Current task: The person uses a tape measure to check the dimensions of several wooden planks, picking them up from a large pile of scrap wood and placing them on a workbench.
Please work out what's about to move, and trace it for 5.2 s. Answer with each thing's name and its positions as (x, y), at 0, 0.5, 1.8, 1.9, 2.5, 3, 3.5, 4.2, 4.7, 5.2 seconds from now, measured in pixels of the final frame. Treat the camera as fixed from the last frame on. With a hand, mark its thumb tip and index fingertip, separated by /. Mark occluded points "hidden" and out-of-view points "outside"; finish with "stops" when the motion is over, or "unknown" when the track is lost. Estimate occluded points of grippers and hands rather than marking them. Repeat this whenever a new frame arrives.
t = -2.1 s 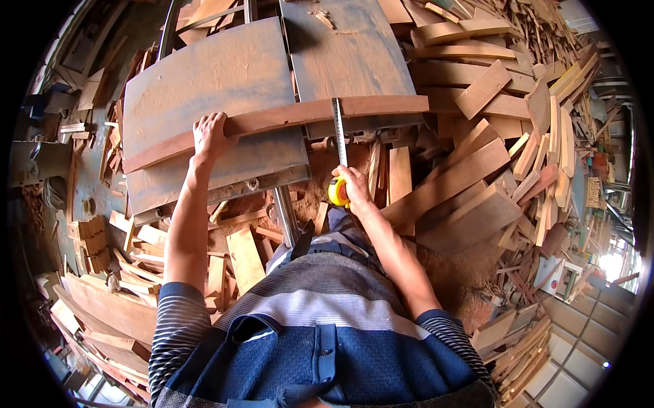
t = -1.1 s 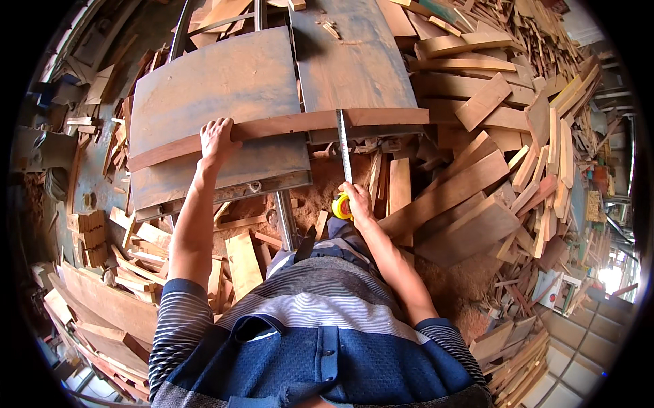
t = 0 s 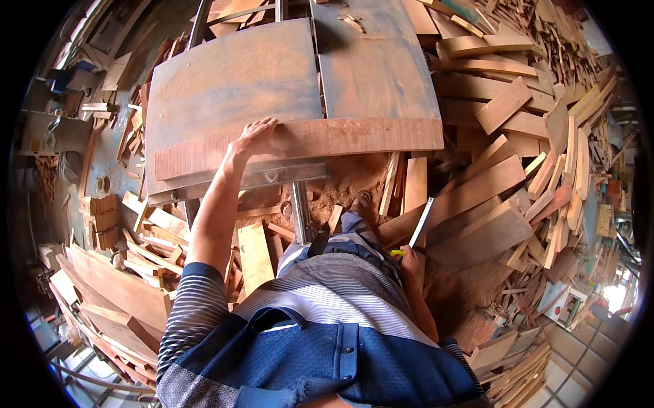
long reddish-brown wooden plank: (298, 139) (301, 144) (312, 178) (312, 179) (303, 181) (293, 187) (288, 184) (289, 185) (271, 186) (271, 186)
yellow tape measure: (396, 255) (394, 250) (424, 235) (424, 235) (451, 196) (455, 172) (455, 171) (444, 173) (351, 229) (342, 238)
left hand: (279, 154)/(276, 123) (272, 161)/(271, 132) (278, 199)/(273, 163) (278, 201)/(274, 164) (284, 200)/(279, 162) (285, 203)/(280, 166) (287, 203)/(282, 165) (311, 197)/(298, 184) (340, 212)/(346, 211) (333, 223)/(343, 215)
right hand: (403, 247)/(401, 246) (407, 239)/(400, 241) (430, 217)/(426, 222) (429, 217)/(426, 220) (455, 178)/(453, 179) (450, 154)/(444, 155) (444, 149)/(445, 160) (435, 147)/(437, 149) (330, 201)/(333, 184) (320, 211)/(326, 191)

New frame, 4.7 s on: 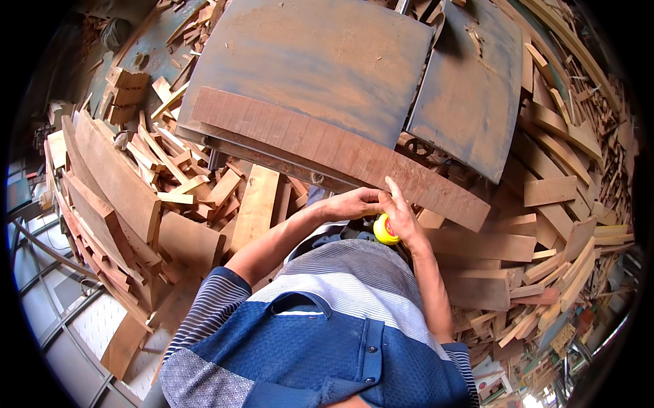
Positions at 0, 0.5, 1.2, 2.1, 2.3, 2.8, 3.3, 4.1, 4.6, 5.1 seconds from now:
long reddish-brown wooden plank: (337, 149) (337, 149) (337, 149) (337, 149) (337, 149) (337, 149) (337, 149) (343, 146) (370, 141) (373, 143)
yellow tape measure: (385, 230) (374, 234) (370, 230) (376, 224) (376, 225) (378, 231) (392, 238) (365, 234) (372, 231) (370, 231)
left hand: (387, 210)/(390, 210) (374, 215)/(384, 211) (374, 208)/(386, 208) (364, 202)/(368, 204) (364, 206)/(366, 207) (360, 227)/(362, 217) (312, 143)/(318, 134) (313, 154)/(326, 128) (343, 152)/(354, 123) (341, 153)/(352, 120)
right hand: (383, 195)/(389, 178) (371, 200)/(381, 181) (368, 197)/(383, 178) (378, 187)/(377, 170) (376, 188)/(374, 172) (376, 190)/(365, 177) (382, 215)/(377, 215) (373, 212)/(366, 213) (382, 212)/(377, 214) (380, 212)/(374, 217)

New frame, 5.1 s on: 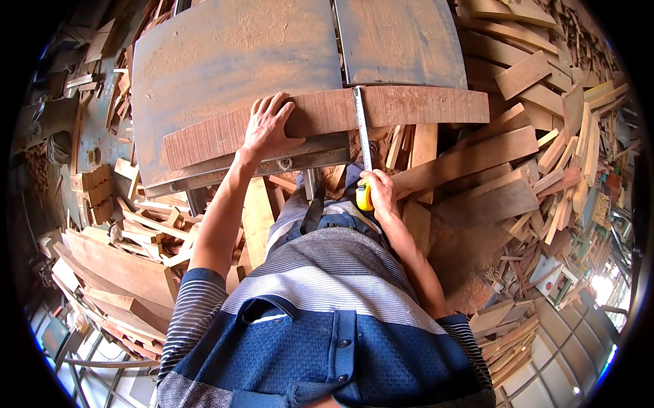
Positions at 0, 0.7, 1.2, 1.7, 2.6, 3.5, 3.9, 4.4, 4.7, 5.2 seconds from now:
long reddish-brown wooden plank: (321, 112) (325, 110) (326, 112) (334, 108) (318, 123) (318, 141) (318, 138) stops
yellow tape measure: (365, 196) (414, 164) (423, 137) (433, 137) (432, 162) (431, 171) (431, 168) stops
left hand: (298, 138)/(292, 102) (302, 132)/(290, 92) (300, 135)/(291, 96) (295, 130)/(293, 95) (295, 140)/(288, 113) (311, 168)/(301, 152) (310, 164)/(299, 152) (309, 162)/(299, 148) stops
right hand: (365, 173)/(363, 180) (424, 145)/(417, 143) (432, 117)/(426, 117) (445, 116)/(436, 115) (443, 142)/(433, 141) (442, 150)/(434, 150) (441, 147)/(432, 147) (438, 147)/(432, 147) stops

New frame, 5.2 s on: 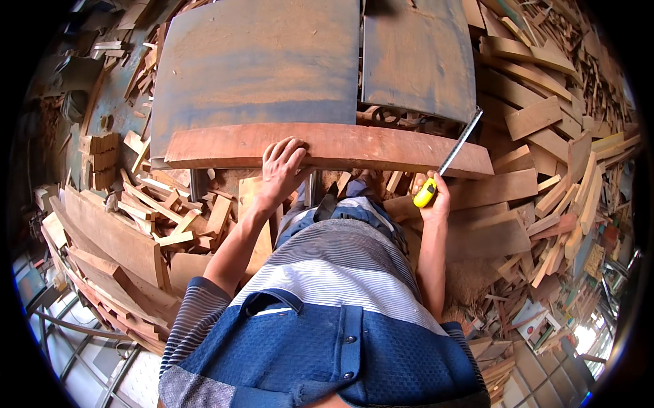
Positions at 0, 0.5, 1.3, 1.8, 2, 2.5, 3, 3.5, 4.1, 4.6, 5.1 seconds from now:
long reddish-brown wooden plank: (329, 146) (324, 144) (331, 144) (332, 146) (333, 146) (332, 146) (332, 145) (330, 144) (332, 143) (336, 108) (326, 109)
yellow tape measure: (425, 193) (430, 194) (426, 193) (423, 194) (423, 194) (422, 194) (419, 194) (417, 199) (446, 189) (447, 160) (406, 193)
left hand: (311, 168)/(305, 152) (316, 168)/(310, 152) (314, 168)/(307, 152) (313, 168)/(306, 152) (314, 168)/(306, 152) (314, 168)/(307, 152) (314, 167)/(308, 150) (312, 168)/(309, 152) (318, 167)/(331, 126) (303, 127)/(319, 91) (355, 153)/(348, 147)
right hand: (436, 175)/(430, 174) (441, 174)/(435, 174) (436, 176)/(431, 175) (434, 175)/(429, 175) (434, 176)/(429, 175) (434, 175)/(428, 175) (431, 174)/(426, 174) (422, 177)/(416, 177) (460, 173)/(454, 172) (461, 143)/(453, 141) (403, 170)/(396, 173)

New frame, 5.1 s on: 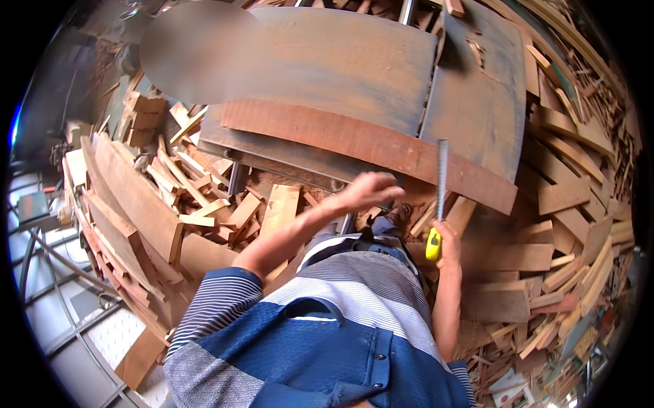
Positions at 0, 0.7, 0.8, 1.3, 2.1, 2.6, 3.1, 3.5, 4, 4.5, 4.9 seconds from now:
long reddish-brown wooden plank: (370, 143) (370, 143) (370, 143) (370, 143) (370, 143) (370, 143) (370, 143) (370, 143) (366, 154) (367, 160) (365, 167)
yellow tape measure: (433, 244) (496, 258) (506, 251) (513, 225) (506, 220) (457, 261) (427, 255) (462, 262) (476, 253) (496, 240) (503, 246)
left hand: (399, 196)/(393, 189) (249, 107)/(258, 109) (247, 108)/(254, 112) (275, 125)/(277, 131) (319, 203)/(318, 203) (296, 158)/(306, 157) (330, 149)/(341, 158) (367, 156)/(352, 137) (291, 96)/(270, 116) (309, 105)/(268, 123) (293, 118)/(265, 129)
right hand: (436, 222)/(429, 223) (499, 234)/(498, 235) (507, 227)/(506, 231) (514, 206)/(515, 210) (510, 202)/(509, 204) (450, 244)/(447, 243) (421, 233)/(417, 238) (465, 242)/(457, 243) (485, 235)/(479, 233) (510, 219)/(504, 223) (521, 216)/(501, 219)

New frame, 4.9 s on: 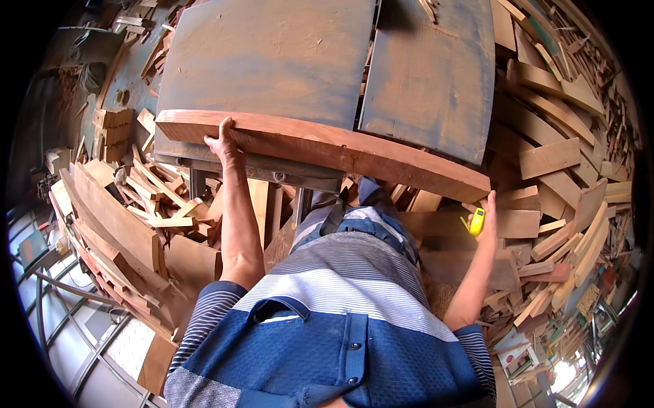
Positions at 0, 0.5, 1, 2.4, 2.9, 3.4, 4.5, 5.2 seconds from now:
long reddish-brown wooden plank: (323, 145) (322, 145) (329, 123) (320, 146) (323, 144) (326, 152) (323, 132) (329, 126)
yellow tape measure: (476, 221) (473, 219) (471, 215) (452, 236) (453, 236) (446, 233) (459, 231) (464, 227)
left hand: (228, 118)/(210, 131) (225, 123)/(211, 126) (239, 99)/(226, 101) (256, 157)/(246, 145) (263, 162)/(248, 143) (255, 163)/(241, 140) (262, 157)/(236, 149) (286, 154)/(263, 148)
right hand: (495, 189)/(474, 191) (490, 189)/(475, 195) (492, 190)/(478, 189) (473, 212)/(460, 216) (471, 214)/(461, 216) (466, 212)/(458, 213) (476, 207)/(464, 208) (477, 205)/(467, 207)

